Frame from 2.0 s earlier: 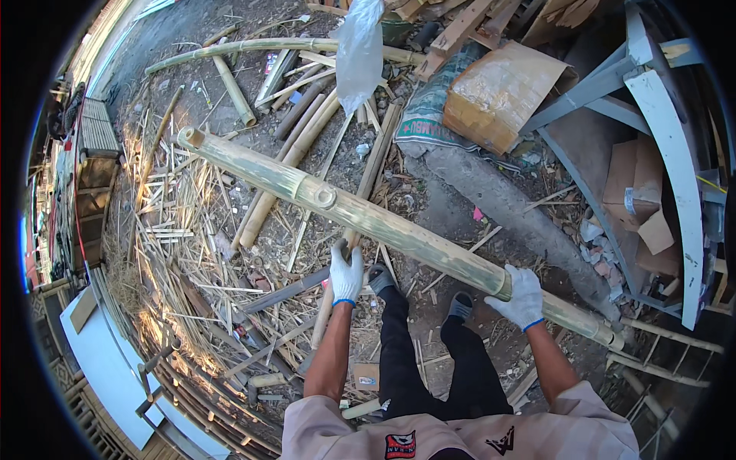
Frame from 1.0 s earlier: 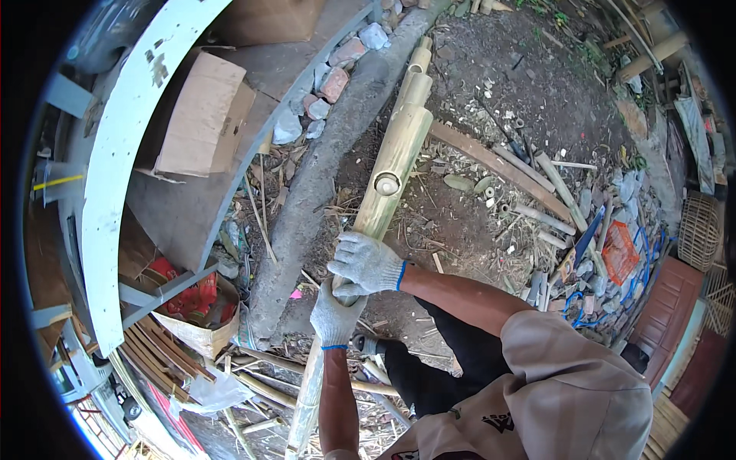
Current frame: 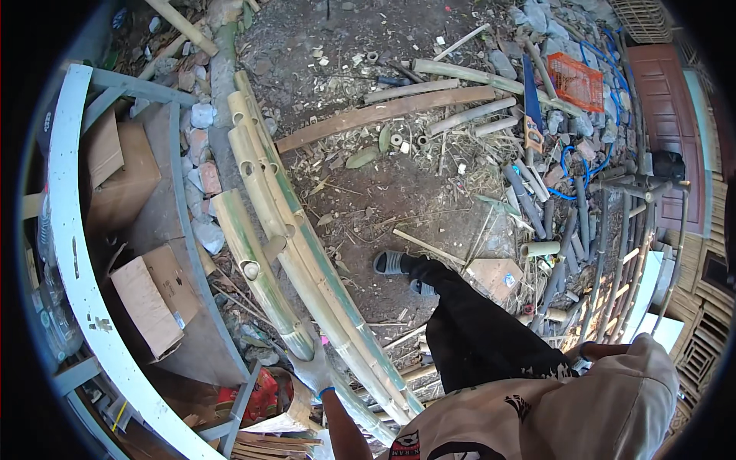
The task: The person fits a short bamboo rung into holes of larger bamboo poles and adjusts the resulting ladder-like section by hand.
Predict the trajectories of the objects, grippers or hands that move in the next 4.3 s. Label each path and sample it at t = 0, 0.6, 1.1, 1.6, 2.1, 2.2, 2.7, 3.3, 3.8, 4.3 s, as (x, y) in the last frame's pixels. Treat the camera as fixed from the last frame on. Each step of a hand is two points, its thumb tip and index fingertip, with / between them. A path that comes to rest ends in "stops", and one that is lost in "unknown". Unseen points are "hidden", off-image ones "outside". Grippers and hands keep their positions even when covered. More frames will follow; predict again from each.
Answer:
ladder-like bamboo pole frame: (316, 305) (327, 301) (315, 277) (312, 296) (316, 303) (316, 303) (321, 306) (318, 305) (312, 292) (323, 300)
short bamboo rung: (273, 247) (273, 250) (273, 265) (276, 248) (259, 244) (257, 244) (258, 240) (261, 242) (278, 244) (298, 258)
left hand: (318, 338)/(292, 339) (323, 328)/(299, 334) (339, 350)/(311, 355) (324, 350)/(296, 356) (312, 335)/(291, 352) (307, 335)/(287, 354) (308, 335)/(289, 356) (309, 331)/(291, 354) (344, 326)/(323, 353) (353, 326)/(335, 357)
right hand: (545, 353)/(549, 346) (548, 348)/(550, 342) (592, 288)/(589, 281) (299, 244)/(274, 225) (261, 259)/(246, 246) (261, 261)/(246, 249) (261, 260)/(248, 249) (262, 258)/(245, 242) (291, 253)/(281, 244) (304, 254)/(292, 248)

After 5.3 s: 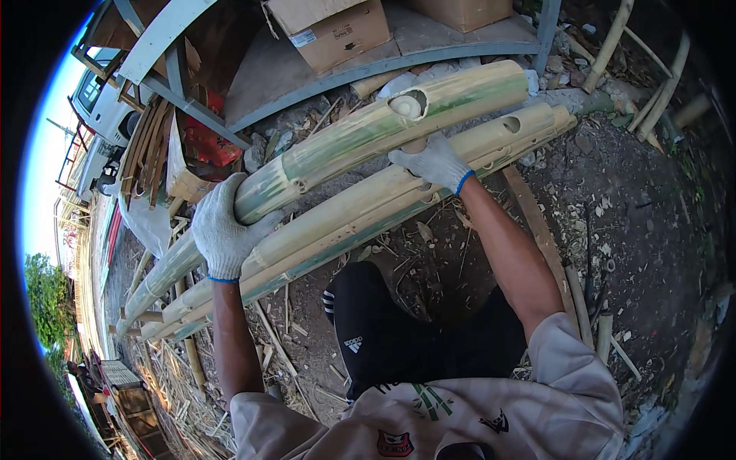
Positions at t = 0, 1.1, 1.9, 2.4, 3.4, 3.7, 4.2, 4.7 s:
ladder-like bamboo pole frame: (322, 219) (333, 298) (341, 279) (345, 288) (345, 313) (354, 323) (351, 315) (342, 303)
short bamboo rung: (414, 144) (487, 290) (474, 265) (458, 259) (462, 274) (472, 290) (467, 290) (451, 280)
left hand: (276, 212)/(242, 175) (323, 355)/(297, 307) (427, 216)/(413, 238) (460, 233)/(449, 242) (466, 235)/(466, 258) (471, 253)/(470, 261) (466, 237)/(455, 261) (454, 234)/(455, 247)
right hand: (388, 154)/(399, 136) (481, 348)/(484, 328) (460, 270)/(469, 292) (444, 269)/(454, 280) (443, 272)/(453, 280) (447, 287)/(460, 300) (446, 292)/(459, 299) (430, 276)/(437, 281)

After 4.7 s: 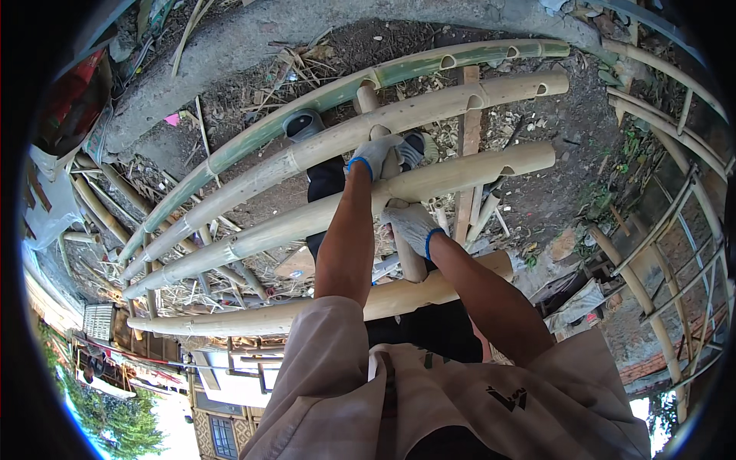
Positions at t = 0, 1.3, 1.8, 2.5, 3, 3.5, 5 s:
ladder-like bamboo pole frame: (305, 221) (297, 218) (285, 216) (292, 216) (290, 215) (276, 215) (266, 258)
short bamboo rung: (394, 198) (390, 198) (383, 198) (375, 196) (363, 191) (369, 197) (391, 195)
left hand: (398, 133)/(396, 141) (397, 125)/(392, 132) (390, 126)/(385, 132) (383, 126)/(370, 129) (374, 123)/(359, 123) (376, 127)/(363, 131) (397, 222)/(368, 208)
right hand: (381, 207)/(386, 210) (376, 203)/(383, 207) (462, 214)/(486, 187) (503, 239)/(501, 230) (503, 236)/(498, 227) (402, 205)/(373, 209) (403, 171)/(388, 154)

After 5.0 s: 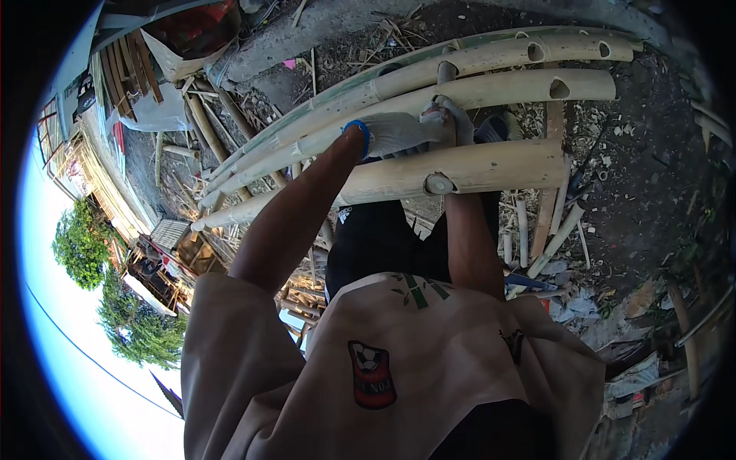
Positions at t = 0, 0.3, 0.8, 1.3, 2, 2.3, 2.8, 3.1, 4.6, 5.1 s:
ladder-like bamboo pole frame: (322, 140) (359, 137) (373, 140) (366, 131) (395, 114) (381, 121) (375, 163) (380, 159) (415, 162) (378, 148)
short bamboo rung: (443, 121) (442, 131) (436, 144) (437, 153) (443, 136) (440, 142) (425, 152) (429, 141) (424, 137) (420, 110)
left hand: (440, 139)/(425, 136) (457, 121)/(425, 134) (456, 123)/(447, 130) (448, 120)/(442, 136) (466, 134)/(456, 145) (463, 118)/(459, 133) (454, 116)/(449, 121) (454, 105)/(452, 118) (440, 101)/(437, 122) (417, 81)/(407, 110)
right hand: (455, 100)/(444, 86) (461, 111)/(450, 102) (453, 126)/(442, 120) (445, 128)/(433, 128) (454, 145)/(438, 140) (438, 138)/(426, 143) (432, 131)/(417, 141) (451, 127)/(435, 136) (468, 131)/(452, 130) (436, 101)/(420, 99)

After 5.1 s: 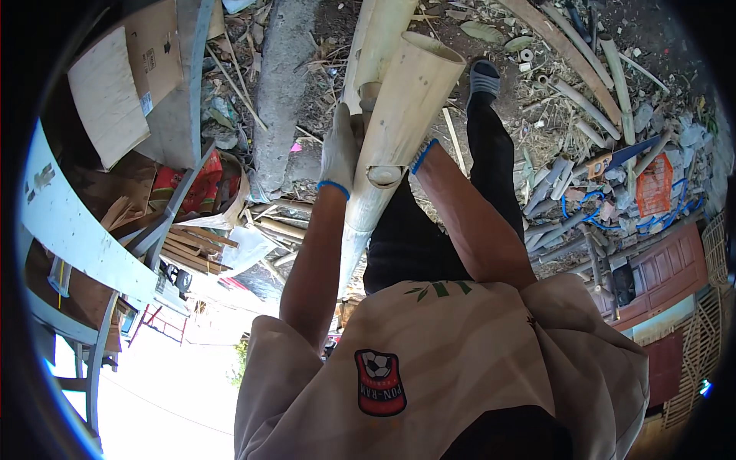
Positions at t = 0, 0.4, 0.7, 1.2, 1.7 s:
ladder-like bamboo pole frame: (370, 172) (335, 177) (336, 174) (321, 179) (331, 169)
short bamboo rung: (368, 115) (357, 114) (373, 94) (361, 93) (372, 93)
left hand: (341, 102)/(365, 122) (393, 180)/(346, 158) (400, 173)/(354, 150) (388, 175)/(346, 153) (390, 170)/(345, 139)
right hand: (365, 100)/(358, 110) (367, 91)/(353, 97) (388, 81)/(366, 84) (385, 80)/(360, 87) (385, 76)/(374, 84)

